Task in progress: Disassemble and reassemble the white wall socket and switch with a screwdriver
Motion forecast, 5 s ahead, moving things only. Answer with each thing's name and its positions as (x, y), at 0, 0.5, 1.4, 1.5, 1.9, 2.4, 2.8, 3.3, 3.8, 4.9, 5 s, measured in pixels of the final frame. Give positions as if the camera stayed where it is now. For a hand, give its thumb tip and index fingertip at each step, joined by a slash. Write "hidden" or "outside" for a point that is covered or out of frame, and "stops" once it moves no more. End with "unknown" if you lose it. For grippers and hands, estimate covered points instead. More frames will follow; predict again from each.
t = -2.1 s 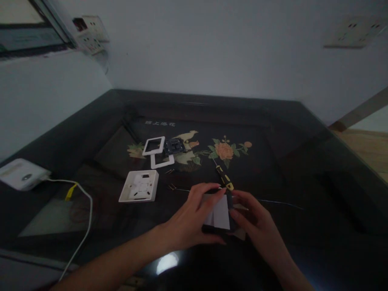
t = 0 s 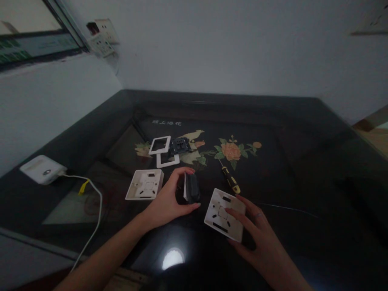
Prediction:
dark switch module with white rocker: (190, 188) (196, 200) (194, 194) (194, 194) (194, 194) (194, 194) (194, 194) (194, 194) (194, 194) (183, 193) (180, 191)
white mounting box: (225, 215) (234, 210) (200, 137) (199, 137) (191, 138) (186, 138) stops
dark socket module with white face: (180, 145) (180, 145) (182, 146) (182, 147) (179, 155) (178, 157) stops
black and yellow screwdriver: (230, 179) (230, 179) (230, 179) (230, 179) (230, 179) (230, 179) (209, 164) (199, 167) (188, 170) stops
left hand: (196, 203)/(191, 174) (194, 211)/(197, 187) (184, 151)/(183, 138) (183, 150)/(183, 140) (177, 165)/(181, 147) (158, 157)/(160, 150) (161, 155)/(161, 148) (166, 151)/(166, 144) (163, 155)/(166, 149) (167, 173)/(175, 172) (165, 168)/(170, 165)
right hand: (236, 233)/(226, 210) (246, 230)/(238, 205) (202, 138)/(204, 131) unknown

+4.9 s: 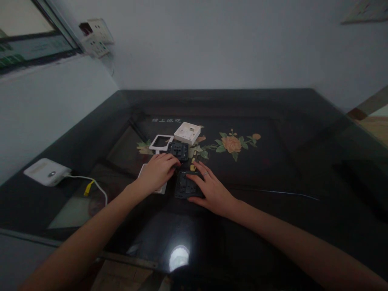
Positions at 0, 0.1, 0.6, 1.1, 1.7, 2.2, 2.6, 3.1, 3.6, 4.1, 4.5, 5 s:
left hand: (172, 168)/(179, 167) (169, 163)/(174, 160) (161, 154)/(163, 147) (163, 143)/(167, 142) (243, 222)/(233, 230) (234, 230)/(226, 233) (235, 225)/(225, 229) (238, 226)/(225, 229) (237, 226)/(226, 230) (237, 226)/(228, 232) (236, 228)/(228, 233) (238, 227)/(231, 234)
right hand: (190, 199)/(186, 176) (186, 198)/(185, 176) (184, 199)/(184, 176) (206, 198)/(201, 183) (229, 191)/(229, 202) (231, 202)/(229, 211) (234, 202)/(233, 213) (228, 198)/(226, 203) (226, 198)/(226, 206) (226, 199)/(222, 204) stops

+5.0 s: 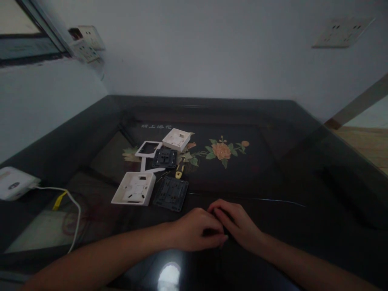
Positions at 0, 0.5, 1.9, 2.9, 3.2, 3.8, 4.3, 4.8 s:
left hand: (225, 241)/(219, 249) (223, 241)/(220, 249) (224, 239)/(220, 248) (224, 240)/(222, 250) (224, 241)/(222, 250) (226, 261)/(229, 261) (148, 160)/(148, 154) (152, 163)/(154, 154)
right hand: (213, 209)/(208, 217) (213, 210)/(207, 217) (212, 210)/(207, 217) (212, 209)/(207, 216) (212, 210)/(208, 218) (212, 210)/(207, 214) (186, 171)/(181, 162) (160, 165)/(162, 152)

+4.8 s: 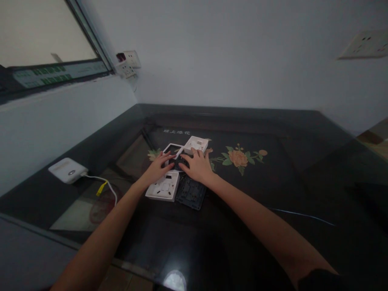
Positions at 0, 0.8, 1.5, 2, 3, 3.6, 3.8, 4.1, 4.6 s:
dark switch module with white rocker: (192, 193) (239, 219) (258, 224) (256, 226) (290, 209) stops
white mounting box: (196, 145) (234, 158) (249, 163) stops
white mounting box: (163, 187) (207, 201) (222, 205) (223, 204) (223, 211) (225, 214) (225, 214) (225, 214) (234, 223)
dark socket module with white face: (184, 162) (231, 180) (247, 185) stops
white cover frame: (173, 150) (212, 155) (224, 158) stops
white cover frame: (173, 164) (210, 169) (224, 172) stops
left hand: (174, 164)/(175, 157) (212, 175)/(217, 168) (217, 183)/(223, 179) (216, 196)/(223, 190) (214, 197)/(222, 192) (211, 188)/(216, 189) (211, 189)/(215, 189) (211, 190)/(214, 189) (220, 201)/(225, 202)
right hand: (181, 166)/(183, 155) (225, 185)/(223, 174) (265, 204)/(256, 193) (256, 248)/(246, 209) (287, 221)/(284, 193) (296, 201)/(294, 192) (295, 201)/(292, 195) (287, 201)/(283, 197) (246, 191)/(239, 181)

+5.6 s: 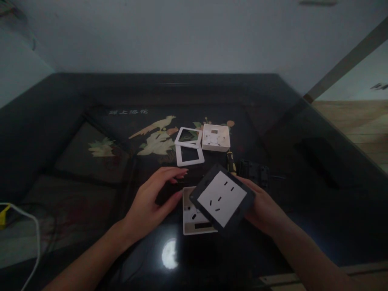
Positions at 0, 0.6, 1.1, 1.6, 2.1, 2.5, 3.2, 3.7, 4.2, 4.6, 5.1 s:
dark socket module with white face: (222, 199) (205, 220) (188, 186) (207, 208) (203, 208) stops
left hand: (181, 192)/(187, 174) (197, 255)/(199, 185) (185, 214)/(181, 164) (205, 238)/(200, 183) (198, 236)/(199, 184) (194, 233)/(198, 186) (193, 231)/(199, 187) (194, 233)/(198, 186) (194, 230)/(199, 186) (191, 212)/(198, 186) (189, 201)/(195, 184)
right hand: (228, 179)/(215, 180) (220, 186)/(208, 193) (229, 191)/(223, 174) (221, 233)/(214, 197) (217, 228)/(209, 197) (219, 225)/(207, 194) (218, 226)/(209, 186) (219, 230)/(210, 184) (220, 226)/(210, 185) (220, 225)/(209, 186) (225, 207)/(217, 183)

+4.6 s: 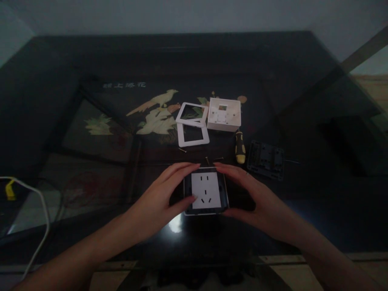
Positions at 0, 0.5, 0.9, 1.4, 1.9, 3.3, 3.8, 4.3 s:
small metal screw: (219, 158) (219, 158) (222, 158) (225, 156) (199, 193) (221, 185) (219, 187) (219, 187)
left hand: (193, 193)/(201, 167) (191, 183)/(198, 165) (187, 170)/(194, 167) (197, 198)/(200, 174) (197, 194)/(197, 198) (203, 212)/(205, 171) (204, 212)/(205, 177) (203, 211)/(205, 178)
right hand: (224, 207)/(214, 168) (232, 191)/(223, 165) (228, 157)/(223, 156) (227, 155)/(225, 158) (203, 194)/(202, 195) (229, 184)/(221, 188) (227, 192)/(218, 193) (228, 188)/(217, 189)

